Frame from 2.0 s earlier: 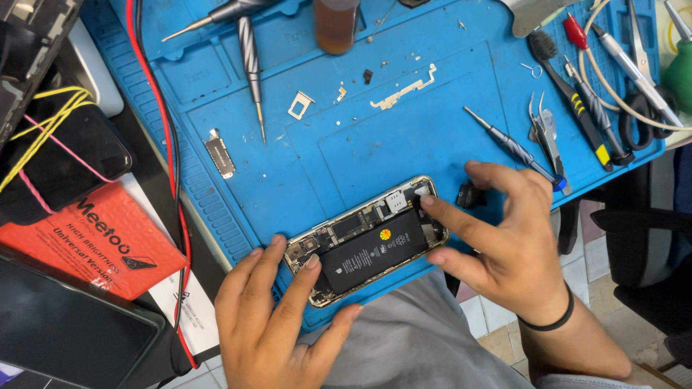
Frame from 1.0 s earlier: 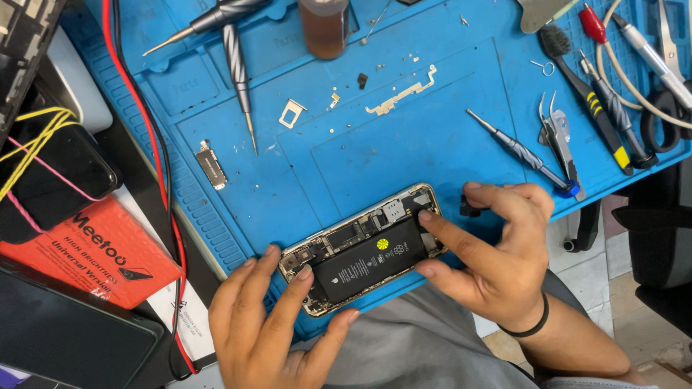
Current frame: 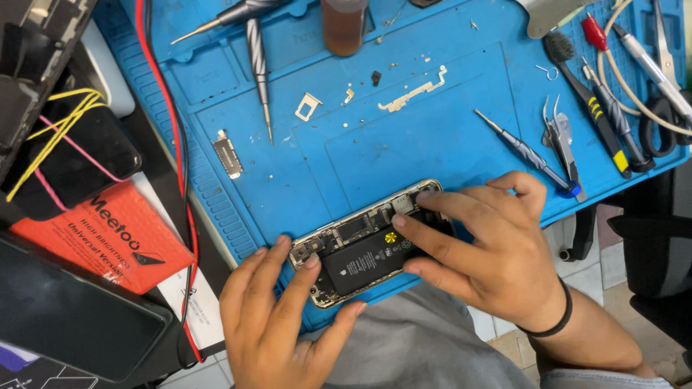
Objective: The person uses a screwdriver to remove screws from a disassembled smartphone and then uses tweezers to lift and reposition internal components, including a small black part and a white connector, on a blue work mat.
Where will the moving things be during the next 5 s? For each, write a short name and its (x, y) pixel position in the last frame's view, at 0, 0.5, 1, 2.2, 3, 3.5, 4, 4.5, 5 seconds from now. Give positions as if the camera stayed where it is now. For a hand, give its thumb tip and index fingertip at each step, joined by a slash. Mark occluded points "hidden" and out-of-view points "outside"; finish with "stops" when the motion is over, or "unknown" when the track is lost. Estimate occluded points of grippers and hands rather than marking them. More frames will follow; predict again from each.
small black speaker module: (479, 199) (479, 199) hidden (462, 218) (436, 207) stops
opened smartphone with exposed battery: (370, 244) (368, 247) (376, 249) (374, 248) (374, 248) (375, 247) (371, 252) (377, 260) (377, 254)
left hand: (357, 308)/(312, 261) (357, 309)/(313, 265) (350, 299)/(304, 263) (356, 306)/(308, 263) (355, 308)/(309, 264) (357, 309)/(309, 266) (363, 330)/(320, 278) (411, 219)/(395, 198) (407, 216)/(395, 202)
right hand: (410, 262)/(405, 220) (384, 268)/(400, 210) (440, 266)/(457, 218) (460, 239)/(483, 215) (422, 222)/(447, 214) (423, 214)/(442, 215) (423, 213)/(439, 210) (423, 216)/(440, 218) (424, 215)/(438, 212)

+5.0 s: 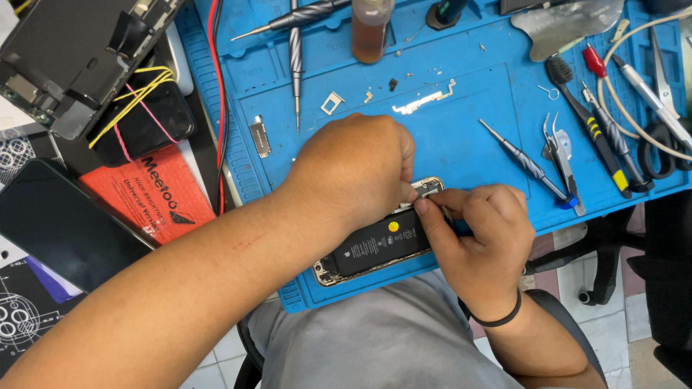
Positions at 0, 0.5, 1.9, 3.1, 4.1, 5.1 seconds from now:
left hand: (406, 199)/(396, 186) (396, 202)/(399, 191) (425, 195)/(402, 190) (430, 192)/(408, 186) (431, 196)/(406, 187) (425, 193)/(410, 171)
right hand: (423, 204)/(435, 199) (438, 224)/(439, 208) (413, 246)/(439, 199) (427, 258)/(440, 219) (431, 259)/(444, 221) (427, 249)/(441, 203)

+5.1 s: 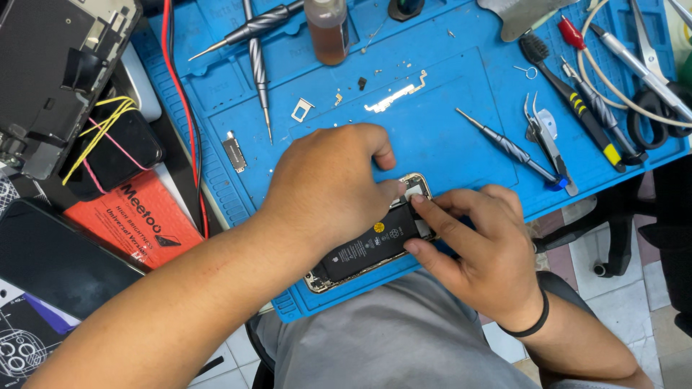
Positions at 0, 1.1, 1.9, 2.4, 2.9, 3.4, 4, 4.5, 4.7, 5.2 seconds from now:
precision screwdriver with blue cap: (511, 149) (511, 149) (478, 143) (398, 152) (442, 233) (429, 256) (409, 292) (535, 215) (519, 201) (487, 184)
left hand: (399, 191)/(382, 169) (402, 202)/(385, 176) (258, 332)/(222, 351) (268, 303)/(217, 293) (328, 290)/(258, 223) (335, 296)/(275, 219) (334, 321)/(240, 288) (316, 317)/(205, 246) (332, 305)/(232, 231) (332, 297)/(247, 227)
right hand: (408, 248)/(417, 200) (408, 243)/(418, 202) (490, 160)/(484, 131) (409, 164)/(398, 144) (457, 247)/(444, 219) (439, 272)/(423, 242) (426, 294)/(407, 278) (545, 247)/(536, 208) (564, 236)/(539, 218) (517, 202)/(497, 178)

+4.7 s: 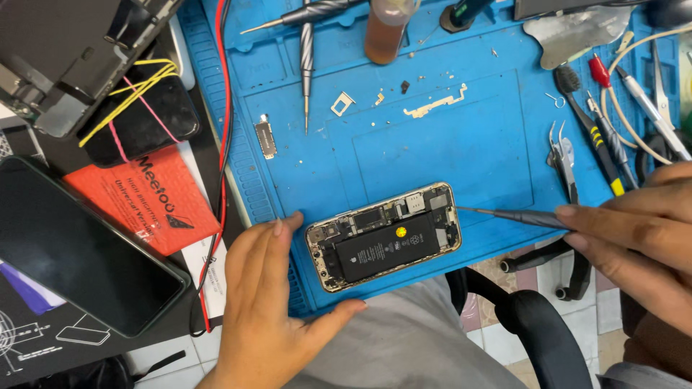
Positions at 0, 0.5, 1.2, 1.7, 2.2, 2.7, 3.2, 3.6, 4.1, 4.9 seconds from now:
precision screwdriver with blue cap: (543, 218) (520, 200) (495, 193) (492, 192) (493, 194) (489, 195) (485, 194) (487, 193) (578, 203) (521, 266)
opened smartphone with exposed battery: (384, 238) (385, 239) (387, 238) (387, 237) (388, 237) (387, 234) (390, 233) (390, 232) (393, 233) (399, 235)
left hand: (355, 304)/(278, 218) (354, 296)/(288, 216) (354, 292)/(291, 217) (354, 292)/(299, 219) (368, 297)/(334, 227) (447, 287)/(437, 197) (439, 290)/(438, 195) (440, 288)/(438, 196) (448, 275)/(443, 206) (429, 312)/(430, 294)
right hand: (581, 254)/(563, 236) (546, 219)/(532, 195) (513, 222)/(540, 199) (510, 227)/(526, 194) (508, 230)/(532, 207) (506, 222)/(519, 191) (528, 229)/(506, 195) (533, 227)/(497, 197) (589, 221)/(594, 200) (544, 276)/(547, 251)

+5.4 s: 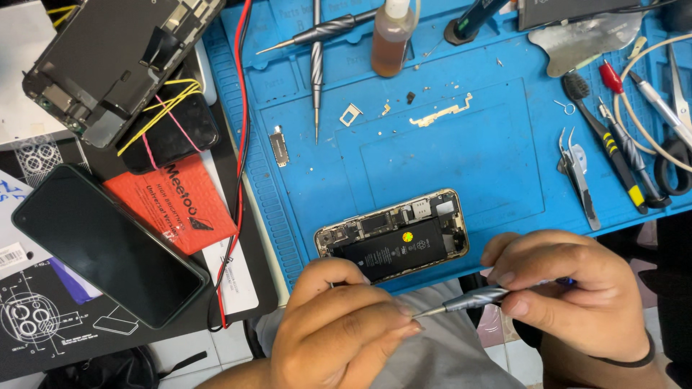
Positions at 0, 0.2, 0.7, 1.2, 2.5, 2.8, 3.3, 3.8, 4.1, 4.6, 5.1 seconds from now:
precision screwdriver with blue cap: (489, 295) (523, 288) (580, 228) (571, 194) (577, 201) (578, 205) (576, 212) (511, 221) (502, 219) (480, 216) (489, 217)
left hand: (415, 336)/(402, 316) (425, 341)/(374, 266) (435, 304)/(431, 214) (419, 278)/(412, 168) (426, 283)/(413, 193) (424, 282)/(411, 197) (429, 294)/(421, 206) (428, 301)/(436, 209) stops
right hand: (509, 309)/(516, 284) (557, 296)/(566, 272) (604, 265)/(620, 233) (585, 224)/(604, 199) (595, 217)/(609, 210) (594, 227)/(611, 212) (584, 239)/(600, 217) (528, 245)/(534, 225) (521, 243)/(526, 222) (497, 248)/(504, 216) (511, 247)/(525, 219)

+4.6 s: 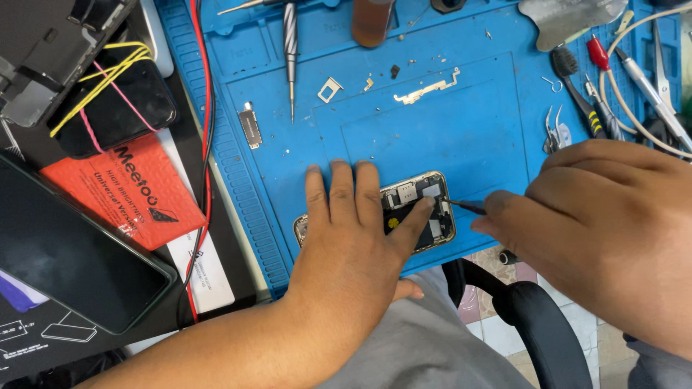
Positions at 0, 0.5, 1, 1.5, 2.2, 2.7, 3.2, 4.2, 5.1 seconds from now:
precision screwdriver with blue cap: (476, 206) (483, 206) (482, 207) (475, 207) (436, 162) (477, 214) (479, 225) (552, 223) (502, 222)
left hand: (416, 292)/(428, 197) (418, 295)/(428, 197) (416, 294)/(430, 197) (414, 294)/(425, 200) (354, 262)/(354, 222) (363, 254)/(293, 144) (378, 265)/(289, 151) (420, 295)/(419, 205) (421, 286)/(432, 194)
right hand: (493, 239)/(501, 206) (506, 237)/(521, 207) (506, 238)/(520, 207) (507, 240)/(501, 205) (450, 179)/(462, 156) (495, 230)/(507, 192) (494, 243)/(508, 204) (565, 260)/(566, 211) (507, 239)/(531, 218)

